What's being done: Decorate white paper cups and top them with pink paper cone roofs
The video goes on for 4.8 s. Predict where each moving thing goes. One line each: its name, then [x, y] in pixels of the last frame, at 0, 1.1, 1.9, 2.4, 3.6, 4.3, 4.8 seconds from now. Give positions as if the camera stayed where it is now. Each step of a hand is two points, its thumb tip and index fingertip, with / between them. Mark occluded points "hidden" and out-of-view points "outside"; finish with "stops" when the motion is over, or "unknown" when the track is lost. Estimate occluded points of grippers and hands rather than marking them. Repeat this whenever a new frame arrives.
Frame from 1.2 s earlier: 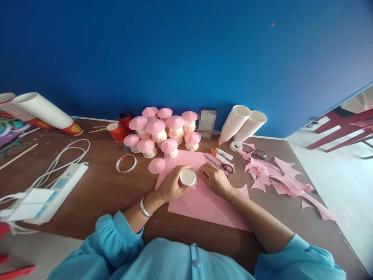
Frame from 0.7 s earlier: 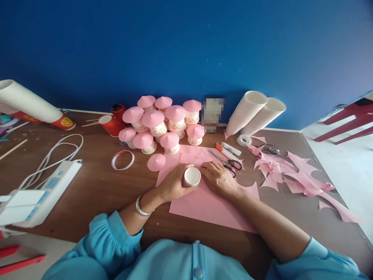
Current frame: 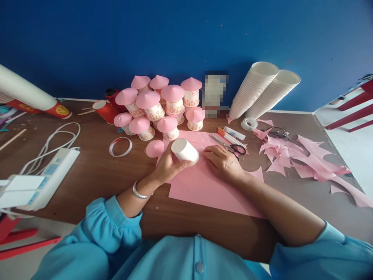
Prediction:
white paper cup: [185, 151] [193, 165] [198, 161] [193, 164] [182, 154] [177, 149] [177, 151]
pink paper sheet: [215, 180] [215, 180] [215, 180] [215, 180] [215, 180] [215, 180] [215, 172]
left hand: [192, 161]/[186, 143] [200, 179]/[202, 149] [153, 149]/[155, 156] [192, 180]/[190, 151] [182, 164]/[179, 149] [179, 162]/[176, 144] [178, 162]/[176, 146]
right hand: [208, 156]/[202, 156] [198, 176]/[197, 148] [198, 170]/[197, 145] [198, 172]/[194, 148] [205, 162]/[203, 154] [207, 161]/[205, 154] [207, 181]/[203, 159]

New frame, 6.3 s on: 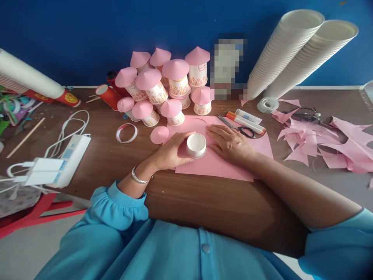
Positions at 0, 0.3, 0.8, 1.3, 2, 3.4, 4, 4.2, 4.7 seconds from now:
white paper cup: [196, 145] [196, 146] [177, 129] [180, 133] [196, 149] [195, 149] [191, 149] stops
left hand: [194, 160]/[198, 135] [195, 162]/[197, 133] [175, 138]/[178, 125] [180, 145]/[180, 126] [194, 163]/[197, 137] [194, 161]/[194, 143] [190, 160]/[189, 141] stops
right hand: [211, 144]/[205, 131] [210, 144]/[206, 131] [211, 144]/[205, 132] [210, 144]/[205, 132] [211, 143]/[206, 131] [204, 154]/[195, 136] [218, 139]/[211, 138] stops

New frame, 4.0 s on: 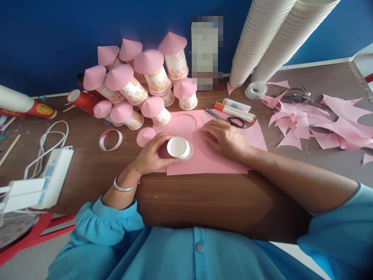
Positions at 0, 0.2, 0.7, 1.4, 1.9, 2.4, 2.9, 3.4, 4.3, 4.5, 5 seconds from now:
white paper cup: [180, 149] [180, 149] [180, 151] [197, 137] [179, 146] [177, 141] [176, 144] [176, 144] [176, 144] [181, 146] [178, 138]
white marker with orange end: [235, 112] [235, 112] [235, 112] [235, 112] [235, 112] [229, 108] [192, 156] [213, 125] [203, 127] [205, 131] [226, 134]
orange marker cap: [219, 107] [219, 107] [219, 107] [219, 107] [219, 107] [219, 105] [178, 158] [118, 132] [172, 126] stops
left hand: [180, 160]/[177, 141] [179, 161]/[177, 141] [180, 162]/[179, 141] [177, 150]/[172, 151] [184, 157]/[179, 133] [181, 152]/[168, 121] [178, 161]/[182, 153] [123, 137]/[133, 134] [167, 135]/[177, 120] [174, 155]/[180, 128] [177, 137]/[189, 127]
right hand: [206, 134]/[200, 134] [205, 134]/[200, 137] [205, 135]/[200, 136] [196, 148]/[196, 118] [210, 129]/[205, 123] [233, 108]/[234, 112] [198, 158]/[192, 155] [216, 127]/[208, 124] [205, 138]/[194, 132] [201, 147]/[194, 127] [204, 146]/[212, 129]

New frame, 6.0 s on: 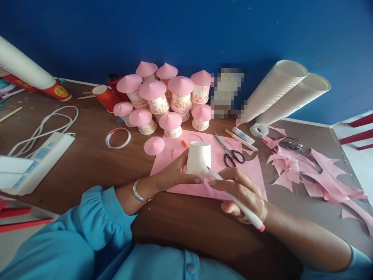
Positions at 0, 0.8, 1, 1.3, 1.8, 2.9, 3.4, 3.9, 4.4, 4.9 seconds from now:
white marker with orange end: [237, 201] [248, 186] [250, 190] [246, 195] [242, 199] [241, 196] stops
right hand: [227, 207]/[209, 186] [226, 178]/[223, 175] [226, 181]/[225, 178] [222, 183]/[222, 181] [217, 184]/[218, 184] [216, 181]/[217, 182] stops

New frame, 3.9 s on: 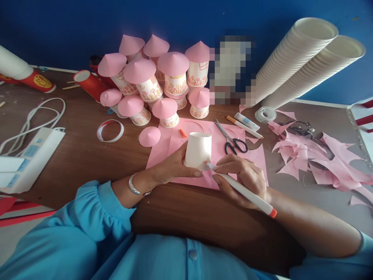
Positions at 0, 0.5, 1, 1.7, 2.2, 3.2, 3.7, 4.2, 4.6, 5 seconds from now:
white paper cup: [199, 151] [199, 150] [199, 151] [198, 151] [198, 152] [204, 163] [203, 168] stops
white marker with orange end: [242, 190] [243, 189] [243, 189] [243, 188] [244, 179] [231, 158] [243, 165] [237, 155] [233, 147] [232, 148]
orange marker cap: [182, 133] [182, 133] [182, 133] [182, 133] [182, 133] [182, 133] [184, 134] [180, 136] [190, 140] [194, 142]
left hand: [205, 177]/[207, 151] [205, 176]/[207, 149] [205, 177]/[207, 147] [204, 175]/[207, 144] [202, 176]/[206, 146] [204, 175]/[208, 153] [181, 138]/[190, 128] [185, 139]/[185, 134] [196, 143]/[191, 138] [197, 142]/[193, 139]
right hand: [216, 173]/[217, 175] [216, 173]/[217, 175] [216, 172]/[217, 174] [218, 171]/[217, 171] [223, 166]/[215, 166] [220, 157]/[217, 139] [220, 154]/[215, 136] [221, 151]/[216, 144] [223, 147]/[215, 143] [223, 148]/[213, 145]

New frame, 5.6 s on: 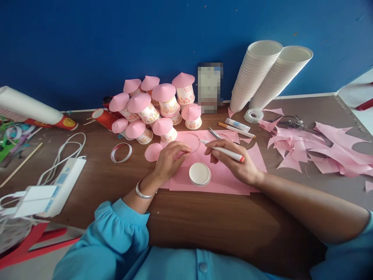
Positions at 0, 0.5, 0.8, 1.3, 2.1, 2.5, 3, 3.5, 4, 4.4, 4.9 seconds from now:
white paper cup: [200, 174] [200, 175] [203, 170] [191, 157] stops
white marker with orange end: [225, 152] [207, 167] [222, 157] [226, 165] [232, 180] [231, 183] [228, 185] stops
left hand: [189, 152]/[191, 152] [178, 151]/[182, 145] [203, 189]/[196, 148] [196, 171]/[200, 158] [191, 163]/[199, 151] [193, 165]/[199, 150] [194, 167]/[200, 150] [194, 168]/[199, 151] [194, 168]/[199, 151] [195, 168]/[200, 153] [194, 168]/[201, 155]
right hand: [213, 152]/[206, 149] [202, 189]/[193, 161] [208, 182]/[208, 148] [215, 180]/[212, 155] [219, 184]/[206, 169] [215, 177]/[209, 176] stops

